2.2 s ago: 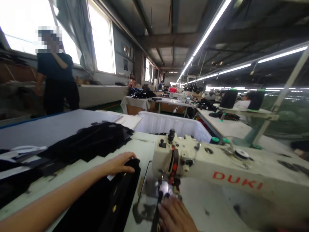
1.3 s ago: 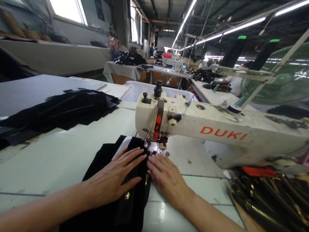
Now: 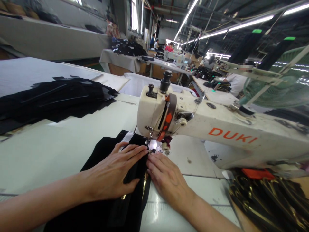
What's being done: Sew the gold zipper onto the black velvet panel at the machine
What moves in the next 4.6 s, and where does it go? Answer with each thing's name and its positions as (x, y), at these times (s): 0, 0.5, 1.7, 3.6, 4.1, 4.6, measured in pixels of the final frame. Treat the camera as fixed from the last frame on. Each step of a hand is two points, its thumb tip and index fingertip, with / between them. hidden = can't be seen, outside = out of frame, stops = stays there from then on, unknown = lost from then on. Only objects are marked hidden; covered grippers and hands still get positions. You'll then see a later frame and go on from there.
black velvet panel with trim and white label: (112, 186) (113, 182) (111, 180) (117, 154) (114, 154) (106, 173)
gold zipper on black tape: (145, 183) (146, 179) (145, 179) (149, 158) (149, 158) (144, 186)
left hand: (136, 178)/(150, 153) (136, 179)/(149, 154) (137, 169)/(149, 149) (142, 174)/(149, 150) (140, 174)/(147, 151) (119, 216)/(135, 198)
right hand: (150, 169)/(145, 163) (151, 160)/(147, 151) (152, 156)/(148, 148) (160, 154)/(149, 150) (158, 154)/(149, 150) outside/(143, 213)

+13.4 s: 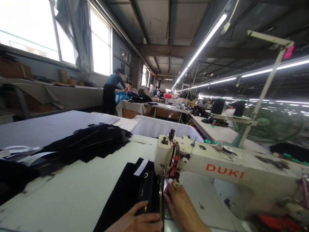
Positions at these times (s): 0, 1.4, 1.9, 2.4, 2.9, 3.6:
black velvet panel with trim and white label: hidden (131, 203) (131, 194) (136, 179) (138, 172) (137, 165)
gold zipper on black tape: (161, 206) (160, 220) (161, 212) (159, 195) (161, 190) (160, 186)
right hand: (169, 195)/(165, 194) (171, 180)/(170, 176) (169, 203)/(159, 191) (171, 206)/(158, 199) (170, 205)/(159, 197) (171, 203)/(161, 189)

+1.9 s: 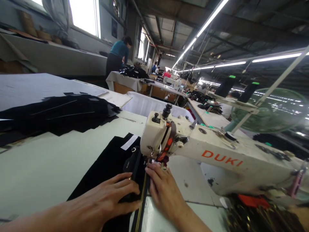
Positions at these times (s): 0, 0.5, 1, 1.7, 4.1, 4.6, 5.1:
black velvet panel with trim and white label: (110, 174) (119, 158) (122, 150) (122, 143) hidden (173, 198) (173, 188)
gold zipper on black tape: (144, 190) (144, 174) (146, 169) (147, 165) hidden (142, 196) (142, 189)
plain black velvet panel: (68, 110) (68, 110) (68, 110) (68, 110) (59, 109) (107, 189) (110, 180)
left hand: outside/(145, 205) (129, 212)/(150, 180) (124, 209)/(146, 178) (134, 199)/(148, 171) (61, 123)/(61, 133) (129, 217)/(127, 210) (129, 199)/(146, 176)
right hand: (154, 182)/(144, 170) (155, 185)/(142, 179) (155, 184)/(144, 176) (156, 182)/(147, 168) unknown

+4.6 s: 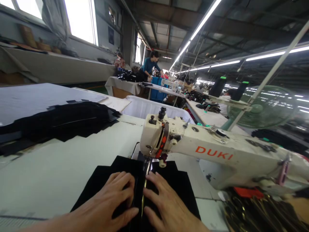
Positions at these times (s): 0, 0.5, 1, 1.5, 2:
black velvet panel with trim and white label: (173, 193) (172, 185) (173, 183) stops
gold zipper on black tape: (144, 193) (144, 187) (145, 184) stops
plain black velvet panel: (111, 190) (114, 179) (114, 177) (114, 175) (115, 174)
left hand: (133, 211)/(130, 206) (132, 197)/(147, 174) (131, 197)/(145, 174) (126, 195)/(146, 175) (130, 195)/(146, 175)
right hand: (148, 209)/(143, 188) (150, 189)/(145, 175) (148, 191)/(145, 176) (147, 193)/(146, 181) (148, 190)/(146, 180)

